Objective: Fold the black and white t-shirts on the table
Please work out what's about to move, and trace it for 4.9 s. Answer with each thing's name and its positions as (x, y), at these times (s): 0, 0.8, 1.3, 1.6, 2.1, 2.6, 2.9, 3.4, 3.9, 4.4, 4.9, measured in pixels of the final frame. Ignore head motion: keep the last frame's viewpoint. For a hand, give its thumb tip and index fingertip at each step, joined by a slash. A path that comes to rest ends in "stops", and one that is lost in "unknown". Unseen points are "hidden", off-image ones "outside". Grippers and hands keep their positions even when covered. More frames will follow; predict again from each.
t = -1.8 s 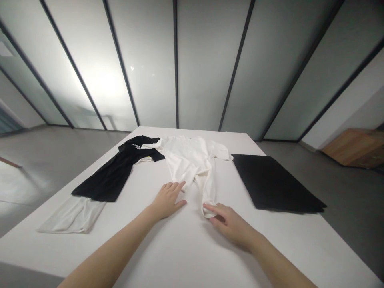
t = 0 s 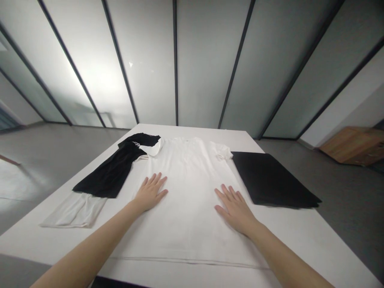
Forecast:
white t-shirt: (187, 188) (187, 201) (186, 199) (186, 200) (191, 201) (191, 201) (191, 201) stops
left hand: (165, 191)/(166, 179) (189, 183)/(186, 175) (159, 169)/(155, 164) (167, 176)/(164, 168) (151, 166)/(146, 159) (150, 167)/(144, 159) (150, 166)/(146, 160) (151, 167)/(149, 162) stops
right hand: (217, 206)/(216, 191) (192, 187)/(194, 178) (210, 172)/(211, 166) (207, 174)/(206, 169) (238, 167)/(244, 164) (239, 158)/(235, 161) (237, 161)/(239, 161) (242, 163)/(247, 163) (239, 169)/(242, 158) (220, 166)/(219, 156) (209, 171)/(210, 167)

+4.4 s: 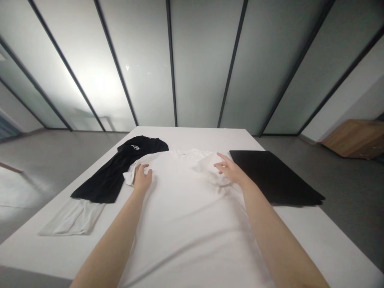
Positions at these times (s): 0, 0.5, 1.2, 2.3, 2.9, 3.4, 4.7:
left hand: (149, 170)/(148, 166) (150, 171)/(150, 167) (151, 171)/(151, 168) (157, 174)/(160, 168) (131, 167)/(130, 173) (148, 170)/(148, 168) (151, 178)/(146, 173)
right hand: (219, 166)/(218, 155) (209, 172)/(209, 167) (209, 159)/(211, 154) (199, 170)/(204, 164) (203, 170)/(205, 164) (203, 171)/(205, 165) (177, 163)/(173, 162)

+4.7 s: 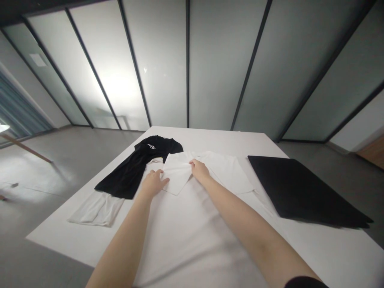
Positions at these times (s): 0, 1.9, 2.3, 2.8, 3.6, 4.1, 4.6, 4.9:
right hand: (193, 164)/(189, 163) (181, 183)/(183, 171) (185, 176)/(184, 170) (225, 170)/(227, 164) (227, 163)/(230, 159) (228, 168)/(227, 168) (225, 173)/(226, 169) (223, 173)/(226, 167)

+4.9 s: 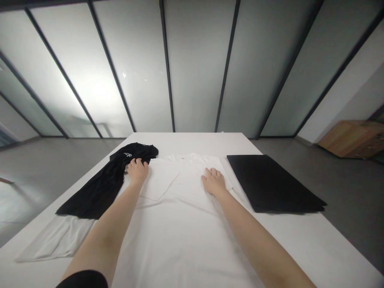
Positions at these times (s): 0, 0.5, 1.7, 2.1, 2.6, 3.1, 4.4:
white t-shirt: (184, 206) (185, 208) (186, 201) (186, 199) (186, 195) (185, 195) (185, 198)
left hand: (145, 163)/(141, 160) (171, 186)/(164, 176) (157, 171)/(157, 168) (168, 175)/(163, 171) (166, 168)/(160, 165) (160, 174)/(154, 170) (157, 176)/(148, 171)
right hand: (204, 176)/(206, 169) (203, 177)/(206, 170) (211, 169)/(214, 167) (205, 177)/(210, 171) (202, 168)/(204, 163) (218, 167)/(214, 165) (231, 190)/(232, 181)

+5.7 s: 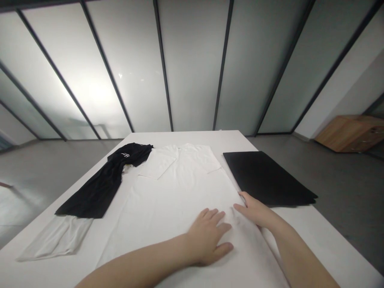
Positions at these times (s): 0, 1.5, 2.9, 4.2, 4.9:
white t-shirt: (183, 196) (175, 197) (172, 197) (169, 194) (166, 193)
left hand: (234, 248)/(232, 225) (188, 163)/(186, 159) (182, 167)/(185, 162) (188, 164)/(187, 162) (198, 176)/(191, 166)
right hand: (235, 203)/(235, 194) (212, 245)/(199, 238) (194, 278)/(180, 274) (190, 263)/(180, 248) (189, 261)/(175, 261)

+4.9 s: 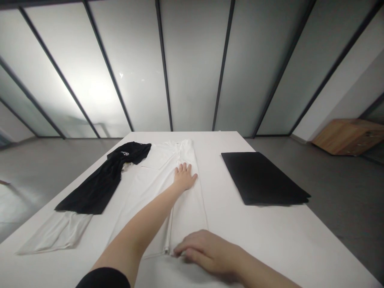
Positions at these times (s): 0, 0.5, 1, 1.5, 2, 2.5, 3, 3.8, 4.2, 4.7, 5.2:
white t-shirt: (165, 190) (164, 189) (165, 194) (167, 196) (165, 197) (164, 198) stops
left hand: (196, 175)/(190, 165) (196, 172)/(189, 163) (206, 189)/(199, 177) (211, 217)/(205, 196) (183, 208)/(181, 196) (181, 183)/(182, 175) (181, 178)/(183, 173) (195, 191)/(193, 187) (205, 224)/(202, 202) (208, 226)/(200, 208) (210, 228)/(202, 206)
right hand: (186, 254)/(172, 254) (190, 241)/(183, 217) (195, 240)/(197, 249) (207, 205)/(205, 216) (198, 212)/(196, 218) (181, 282)/(171, 273) outside/(171, 279) (184, 248)/(180, 251) (198, 215)/(193, 219) (183, 192)/(178, 188) (181, 174)/(183, 164)

